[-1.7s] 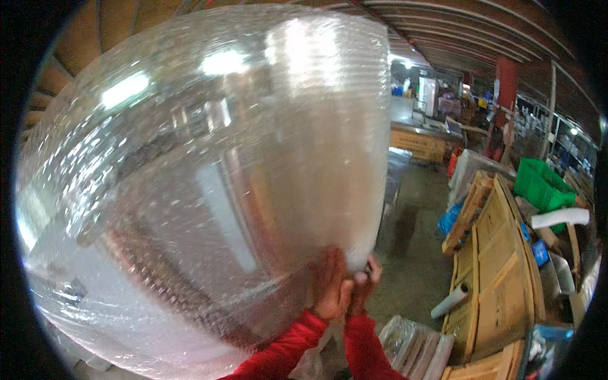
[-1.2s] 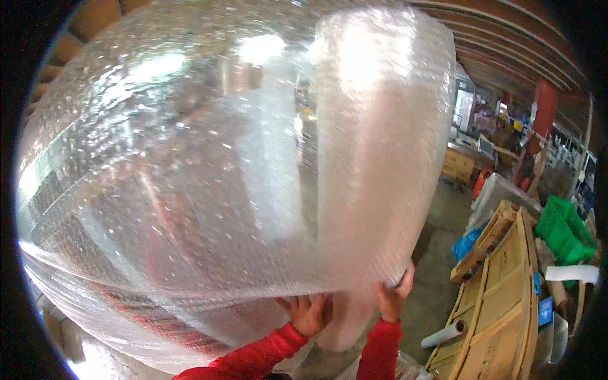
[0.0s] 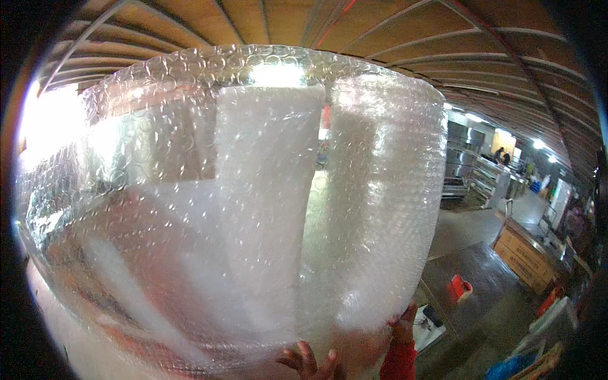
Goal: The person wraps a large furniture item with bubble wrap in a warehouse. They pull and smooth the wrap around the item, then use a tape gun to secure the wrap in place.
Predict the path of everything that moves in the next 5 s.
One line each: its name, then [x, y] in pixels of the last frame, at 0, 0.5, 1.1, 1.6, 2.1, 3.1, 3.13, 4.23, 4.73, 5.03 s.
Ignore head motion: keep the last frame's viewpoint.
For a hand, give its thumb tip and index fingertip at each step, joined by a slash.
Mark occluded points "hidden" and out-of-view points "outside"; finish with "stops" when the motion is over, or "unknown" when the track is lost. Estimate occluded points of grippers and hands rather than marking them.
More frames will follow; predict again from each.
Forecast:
roll of clear bubble wrap: [380, 223] [309, 223] [302, 235] [275, 183] [251, 186] [251, 187] [250, 189] [165, 203] [141, 221] [151, 203]
left hand: [344, 364]/[338, 350] [323, 297]/[302, 283] [294, 316]/[281, 304] [299, 284]/[280, 285] [320, 266]/[303, 265] [305, 234]/[288, 230] [305, 235]/[289, 231] [247, 238]/[240, 236] [228, 260]/[226, 272] [232, 226]/[233, 221]
right hand: [383, 317]/[395, 285] [357, 251]/[345, 240] [328, 256]/[324, 237] [322, 228]/[316, 228] [312, 220]/[299, 224] [298, 207]/[286, 210] [295, 208]/[282, 211] [224, 212]/[214, 212] [222, 227]/[201, 232] [188, 235]/[179, 222]

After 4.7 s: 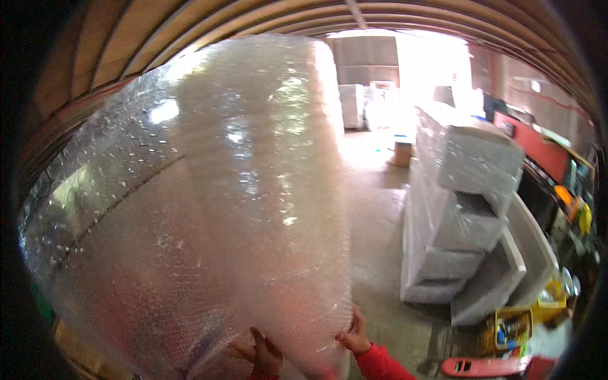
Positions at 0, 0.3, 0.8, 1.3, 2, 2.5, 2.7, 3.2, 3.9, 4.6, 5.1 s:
roll of clear bubble wrap: [271, 209] [311, 208] [255, 194] [286, 172] [283, 167] [271, 173] [257, 175] [260, 173] [186, 196] [189, 187] [175, 200]
left hand: [265, 333]/[240, 324] [314, 347]/[285, 344] [321, 296]/[297, 287] [313, 285]/[296, 276] [342, 245]/[329, 235] [327, 203]/[308, 191] [307, 199]/[285, 195] [296, 209]/[285, 200] [270, 216]/[258, 217] [254, 210]/[250, 209] [229, 214]/[218, 212]
right hand: [338, 332]/[345, 301] [325, 281]/[355, 262] [334, 249]/[331, 237] [336, 256]/[347, 224] [338, 224]/[327, 217] [287, 212]/[295, 195] [293, 208]/[289, 198] [297, 203]/[289, 193] [245, 199]/[237, 201] [218, 209]/[216, 202] [212, 206]/[203, 217]

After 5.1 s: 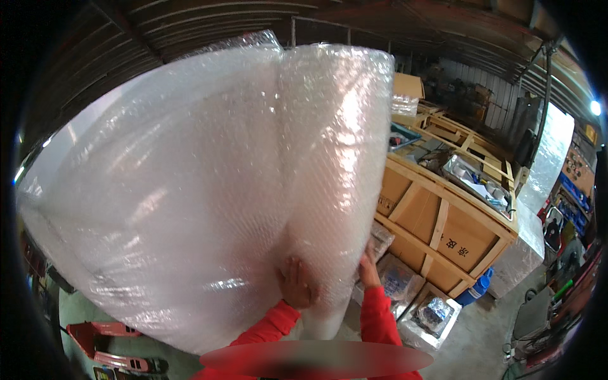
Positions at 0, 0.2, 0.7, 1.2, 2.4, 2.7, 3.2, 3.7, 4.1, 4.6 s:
roll of clear bubble wrap: [334, 185] [350, 176] [301, 149] [236, 152] [247, 133] [240, 129] [202, 141] [203, 136] [212, 115] [171, 124]
left hand: [320, 287]/[300, 262] [329, 284]/[310, 267] [346, 258]/[320, 239] [312, 241]/[281, 238] [296, 186]/[278, 180] [288, 188]/[272, 183] [298, 186]/[285, 178] [257, 169]/[242, 172] [257, 147]/[243, 141] [231, 166]/[223, 165]
right hand: [359, 259]/[357, 245] [368, 256]/[368, 238] [311, 205]/[330, 193] [306, 214]/[298, 207] [285, 168]/[279, 169] [279, 172]/[270, 171] [235, 164]/[240, 155] [237, 160]/[228, 168] [240, 146]/[236, 143] [225, 151]/[217, 153]

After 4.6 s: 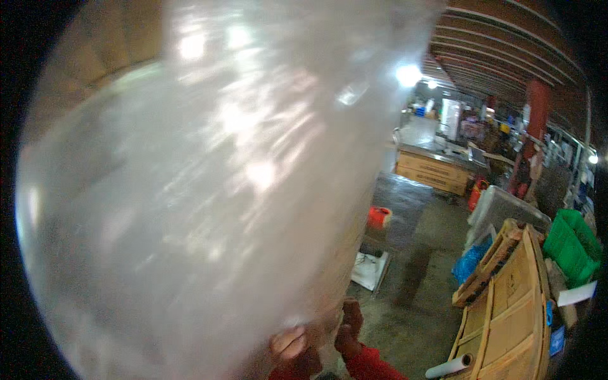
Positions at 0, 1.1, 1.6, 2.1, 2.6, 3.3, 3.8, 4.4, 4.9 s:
roll of clear bubble wrap: [295, 171] [219, 174] [205, 181] [196, 189] [181, 210] [168, 193] [145, 201] [166, 186] [144, 184]
left hand: [305, 346]/[298, 332] [305, 280]/[275, 271] outside unknown
right hand: [335, 315]/[338, 293] [247, 244]/[255, 214] [239, 246]/[243, 213] [236, 247]/[241, 214] [253, 244]/[241, 227] [229, 240]/[227, 227] [220, 225]/[211, 234] [201, 213]/[204, 201] [196, 208]/[188, 211]

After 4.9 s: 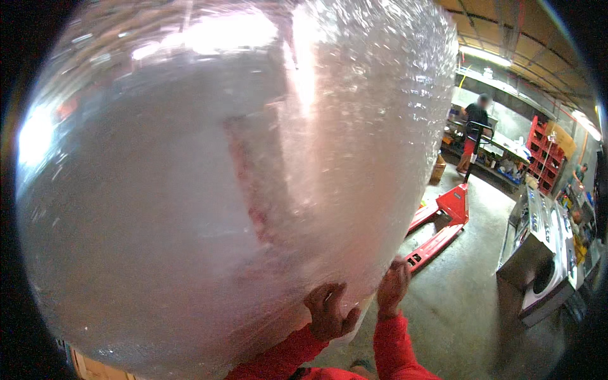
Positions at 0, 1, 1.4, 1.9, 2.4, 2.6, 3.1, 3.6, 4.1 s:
roll of clear bubble wrap: [361, 161] [246, 175] [194, 170] [201, 156] [200, 162] [163, 166] [193, 150] [163, 164] [184, 142]
left hand: [358, 307]/[340, 287] [325, 246]/[300, 237] [298, 256]/[276, 260] [287, 252]/[267, 259] [271, 222]/[249, 227] [263, 228]/[243, 234] [253, 223]/[235, 230] [242, 210]/[227, 212] [226, 191]/[212, 194]
right hand: [387, 266]/[387, 249] [283, 205]/[293, 181] [289, 188]/[265, 190] [285, 200]/[267, 190] [258, 187]/[247, 185] [250, 189]/[233, 192] [227, 188]/[234, 169] [232, 173]/[219, 178] [209, 169]/[209, 159]

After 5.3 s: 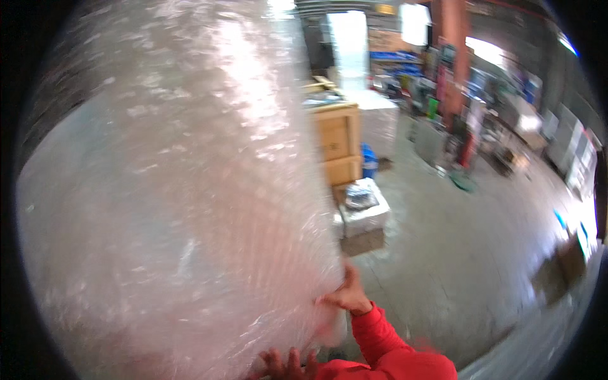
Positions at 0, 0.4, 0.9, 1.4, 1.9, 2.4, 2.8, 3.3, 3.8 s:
roll of clear bubble wrap: [242, 171] [208, 181] [238, 163] [202, 169] [206, 147] [187, 158] [170, 167] [151, 170] [149, 164]
left hand: [323, 358]/[310, 350] [308, 290]/[265, 280] [302, 271]/[267, 270] [288, 234]/[253, 236] [277, 230]/[251, 230] [271, 196]/[248, 197] [259, 196]/[250, 189] [211, 181]/[196, 188] [214, 182]/[200, 187]
right hand: [305, 315]/[305, 260] [302, 253]/[287, 226] [312, 236]/[302, 215] [275, 202]/[265, 198] [293, 192]/[275, 183] [248, 179]/[242, 177] [245, 178]/[231, 186] [204, 184]/[196, 185] [207, 180]/[199, 182]

